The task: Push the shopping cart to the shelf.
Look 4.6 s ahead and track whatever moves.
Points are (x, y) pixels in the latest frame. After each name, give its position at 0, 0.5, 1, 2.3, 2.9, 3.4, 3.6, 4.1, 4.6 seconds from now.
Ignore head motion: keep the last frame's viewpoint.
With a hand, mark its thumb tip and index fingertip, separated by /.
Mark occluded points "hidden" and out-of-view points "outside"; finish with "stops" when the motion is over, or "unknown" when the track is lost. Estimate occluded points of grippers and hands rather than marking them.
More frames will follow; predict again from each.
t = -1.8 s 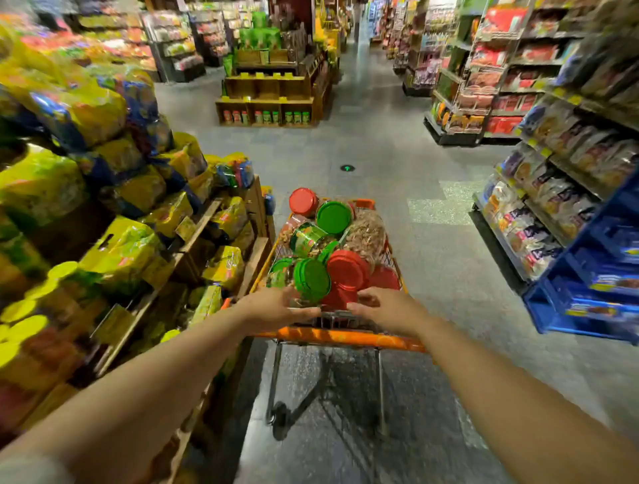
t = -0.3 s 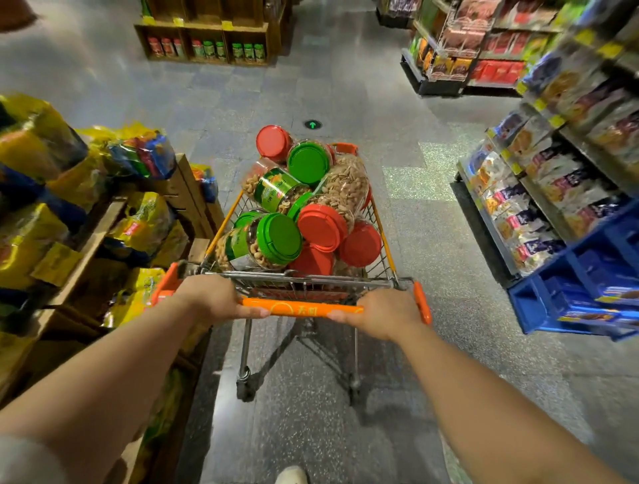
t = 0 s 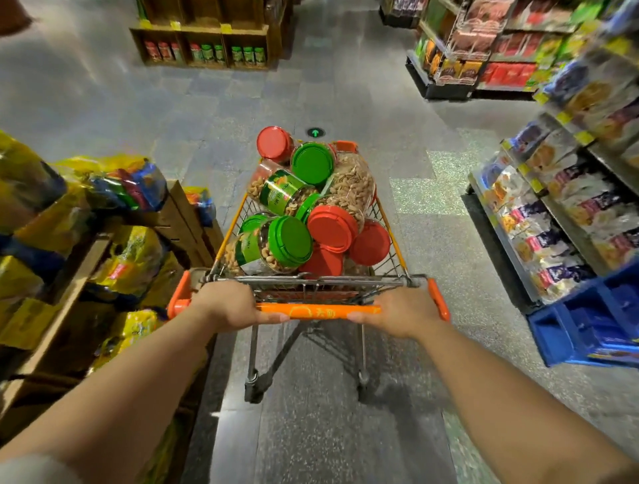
shopping cart with orange handle: (312, 245) (316, 141) (308, 79) (304, 5) outside outside outside outside outside
left hand: (290, 323)/(236, 321) (303, 184)/(265, 187) (297, 103)/(270, 107) (296, 10)/(281, 11) outside outside outside outside outside
right hand: (349, 317)/(388, 320) (343, 178)/(366, 191) (327, 103)/(349, 109) (314, 13)/(327, 18) outside outside outside outside outside

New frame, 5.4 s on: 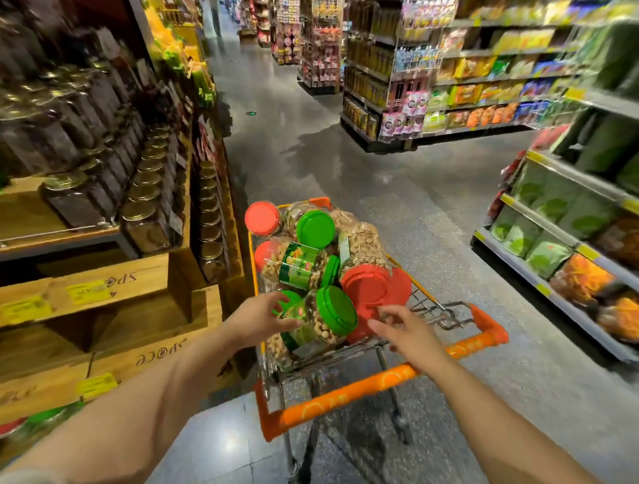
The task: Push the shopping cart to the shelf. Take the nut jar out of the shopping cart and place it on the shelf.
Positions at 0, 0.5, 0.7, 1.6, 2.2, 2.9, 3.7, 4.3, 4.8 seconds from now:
green-lidded mixed nut jar: (318, 321) (318, 323) (315, 323) (313, 299) (272, 294) outside outside outside outside
left hand: (303, 323)/(287, 298) (308, 315)/(301, 296) (308, 310)/(304, 297) (302, 290)/(299, 269) (246, 292)/(233, 266) outside unknown
right hand: (369, 323)/(378, 313) (318, 308)/(347, 300) (310, 312)/(345, 300) (310, 286)/(345, 260) (278, 304)/(296, 225) outside unknown

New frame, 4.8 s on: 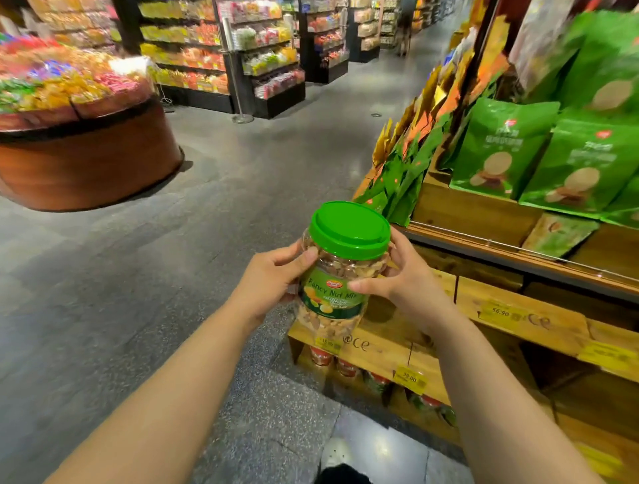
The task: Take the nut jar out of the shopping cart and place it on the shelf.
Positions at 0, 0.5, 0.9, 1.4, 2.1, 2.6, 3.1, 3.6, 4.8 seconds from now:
green-lidded mixed nut jar: (337, 274) (326, 218) (319, 237) (317, 266) (318, 288) (317, 295) (315, 301) (312, 282) hidden
left hand: (317, 252)/(319, 241) (310, 199)/(313, 211) (309, 219)/(308, 237) (311, 260)/(311, 261) (311, 282)/(311, 286) (309, 292)/(309, 293) (306, 304)/(307, 300) (313, 274)/(306, 270) (507, 303)/(539, 281)
right hand: (348, 292)/(371, 225) (345, 202)/(349, 197) (327, 226)/(335, 225) (325, 266)/(332, 262) (323, 291)/(331, 285) (320, 299)/(328, 291) (318, 303)/(327, 296) (323, 291)/(336, 292) (502, 324)/(567, 322)

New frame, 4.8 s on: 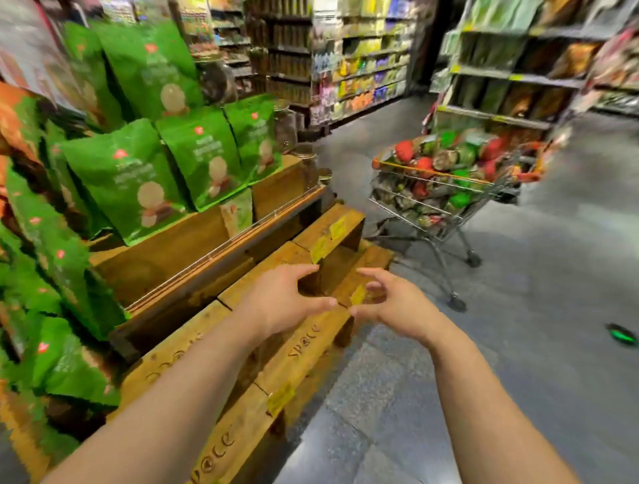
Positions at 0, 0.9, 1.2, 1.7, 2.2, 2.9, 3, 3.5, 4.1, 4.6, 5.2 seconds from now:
green-lidded mixed nut jar: (451, 159) (451, 159) (451, 159) (451, 159) (451, 159) (455, 159) (455, 159) (454, 158) (458, 151) (457, 132) (429, 137)
left hand: (339, 299)/(321, 262) (511, 180)/(492, 163) (490, 138)/(477, 125) (473, 130)/(462, 122) (472, 133)/(457, 128) (456, 151)/(440, 149) (459, 150)/(439, 150) (460, 149)/(441, 148) (467, 137)/(445, 140) (465, 124)/(439, 127) (453, 132)/(421, 138)
right hand: (345, 312)/(354, 269) (519, 208)/(529, 181) (497, 164)/(509, 144) (486, 147)/(498, 137) (486, 141)/(490, 140) (467, 149)/(473, 158) (467, 148)/(472, 158) (467, 144)/(469, 157) (472, 140)/(470, 148) (474, 114)/(469, 122) (451, 128)/(437, 111)

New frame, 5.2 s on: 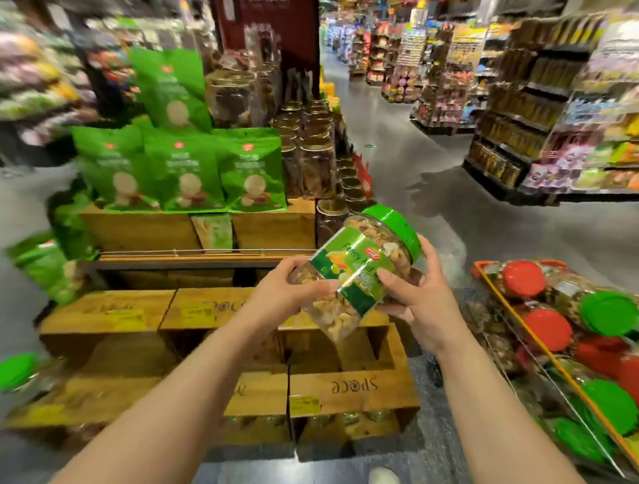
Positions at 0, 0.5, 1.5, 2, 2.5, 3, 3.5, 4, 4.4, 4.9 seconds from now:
green-lidded mixed nut jar: (356, 269) (161, 265) outside outside outside (32, 361) (46, 363) (58, 370) (61, 373) (43, 365)
left hand: (338, 286)/(318, 261) (144, 293)/(124, 277) outside outside outside (12, 380)/(24, 354) (30, 371)/(43, 361) (49, 376)/(50, 368) (49, 379)/(52, 373) (38, 372)/(29, 364)
right hand: (374, 279)/(405, 234) (167, 264)/(194, 212) outside outside outside/(8, 317) (27, 360)/(51, 350) (43, 362)/(61, 353) (57, 371)/(72, 360) (60, 376)/(76, 364) (56, 364)/(83, 356)

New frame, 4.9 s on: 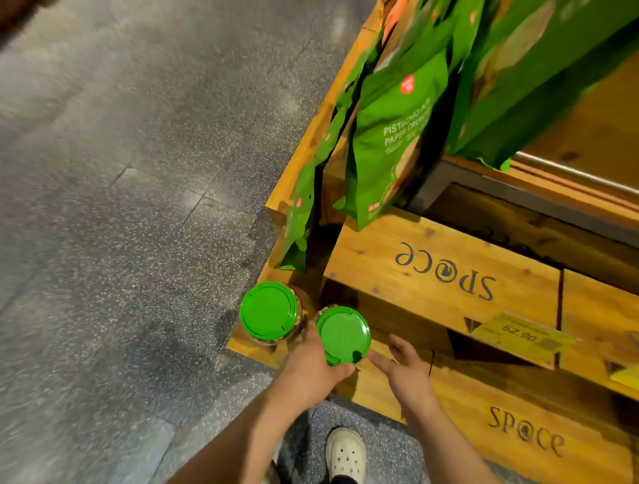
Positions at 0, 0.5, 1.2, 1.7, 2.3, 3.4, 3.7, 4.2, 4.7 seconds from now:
green-lidded mixed nut jar: (340, 336) (385, 414) hidden hidden hidden hidden hidden hidden hidden
left hand: (352, 365)/(311, 317) (452, 459)/(372, 334) unknown
right hand: (366, 348)/(385, 331) (460, 466)/(481, 429) unknown

